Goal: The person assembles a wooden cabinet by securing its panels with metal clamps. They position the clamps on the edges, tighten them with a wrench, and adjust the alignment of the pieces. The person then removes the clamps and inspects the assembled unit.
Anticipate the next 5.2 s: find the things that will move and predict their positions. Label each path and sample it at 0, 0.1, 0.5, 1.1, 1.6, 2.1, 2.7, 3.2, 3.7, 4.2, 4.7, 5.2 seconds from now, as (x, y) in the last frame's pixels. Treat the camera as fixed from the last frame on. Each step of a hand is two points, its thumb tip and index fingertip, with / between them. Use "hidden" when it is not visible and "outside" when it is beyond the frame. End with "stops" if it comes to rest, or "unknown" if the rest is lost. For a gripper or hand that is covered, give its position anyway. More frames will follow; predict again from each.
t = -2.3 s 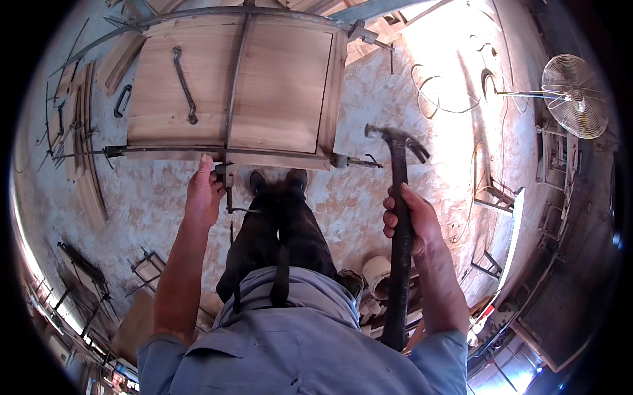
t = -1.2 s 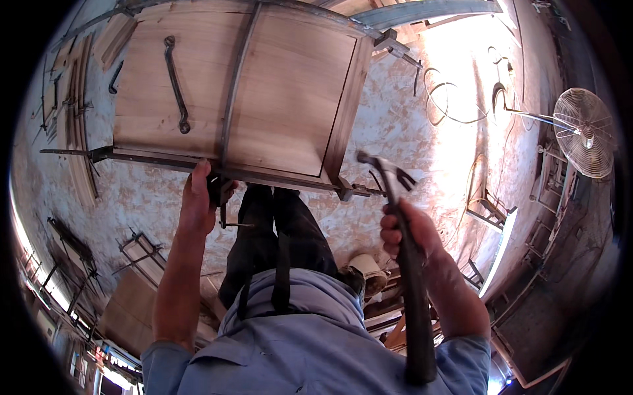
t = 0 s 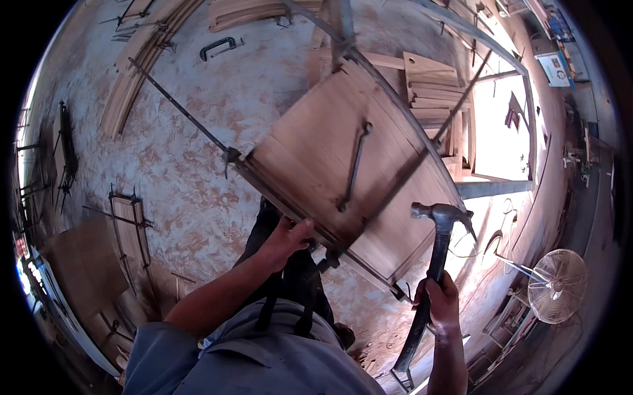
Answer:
claw hammer with black handle: (432, 279) (427, 268) (403, 226) (346, 95) (345, 121) (391, 231) (398, 203) (396, 222) hidden hidden hidden hidden
left hand: (310, 223)/(305, 214) (298, 214)/(296, 207) (295, 206)/(288, 191) (298, 205)/(292, 188) (298, 214)/(288, 194) (214, 217)/(211, 210) (206, 264)/(202, 260) (199, 292)/(197, 290) (107, 279)/(110, 275) (105, 276)/(110, 276) (126, 279)/(132, 273) (107, 261)/(115, 251)
right hand: (429, 280)/(428, 281) (420, 268)/(419, 270) (393, 222)/(392, 207) (265, 104)/(280, 102) (292, 118)/(299, 104) (377, 223)/(390, 226) (388, 192)/(405, 184) (414, 206)/(428, 190) (186, 235)/(192, 239) (124, 163)/(131, 158) (91, 188)/(93, 182) (92, 150)/(101, 154)

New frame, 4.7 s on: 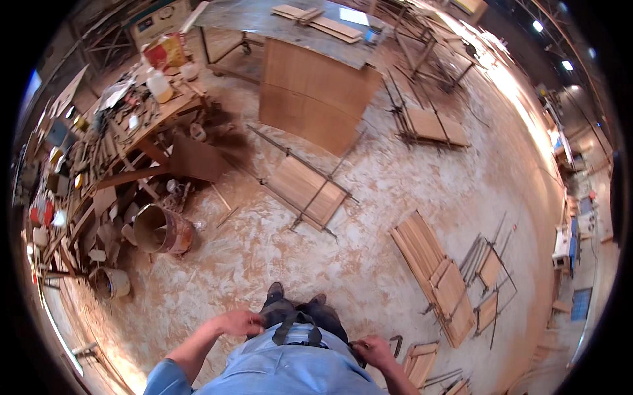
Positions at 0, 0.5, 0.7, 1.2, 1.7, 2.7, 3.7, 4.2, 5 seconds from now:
left hand: (261, 329)/(263, 321) (291, 322)/(293, 318) (332, 308)/(329, 305) (409, 219)/(405, 220) (451, 151)/(446, 155) (512, 157)/(508, 158) (524, 129)/(522, 130) (518, 113)/(516, 116) (512, 87)/(510, 90)
right hand: (360, 346)/(362, 345) (384, 349)/(377, 337) (413, 332)/(403, 321) (452, 279)/(445, 276) (478, 214)/(472, 216) (517, 198)/(513, 198) (536, 151)/(533, 151) (532, 129)/(530, 130) (517, 96)/(516, 98)

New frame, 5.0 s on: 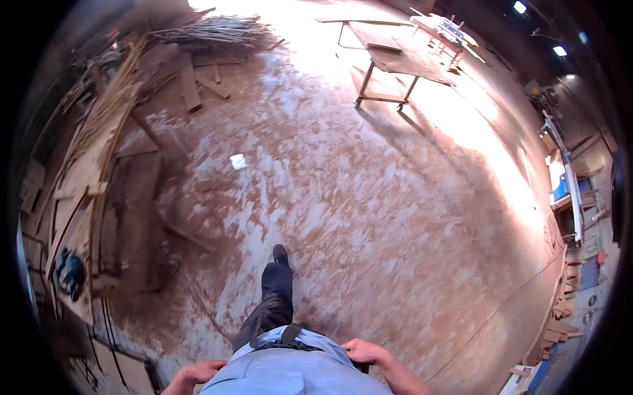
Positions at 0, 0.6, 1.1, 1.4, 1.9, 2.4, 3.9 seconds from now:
long wooden plank: (364, 22) (364, 22) (364, 22) (364, 22) (364, 22) (352, 20) (377, 4)
left hand: (229, 374)/(235, 369) (251, 175)/(257, 182) (254, 95)/(259, 103) (238, 64)/(238, 65) (253, 45)/(253, 46) (256, 31)/(256, 35) (287, 6)/(285, 9)
right hand: (338, 355)/(332, 353) (343, 179)/(338, 182) (335, 80)/(329, 81) (328, 56)/(331, 61) (312, 36)/(313, 42) (323, 31)/(321, 37) (348, 14)/(352, 17)

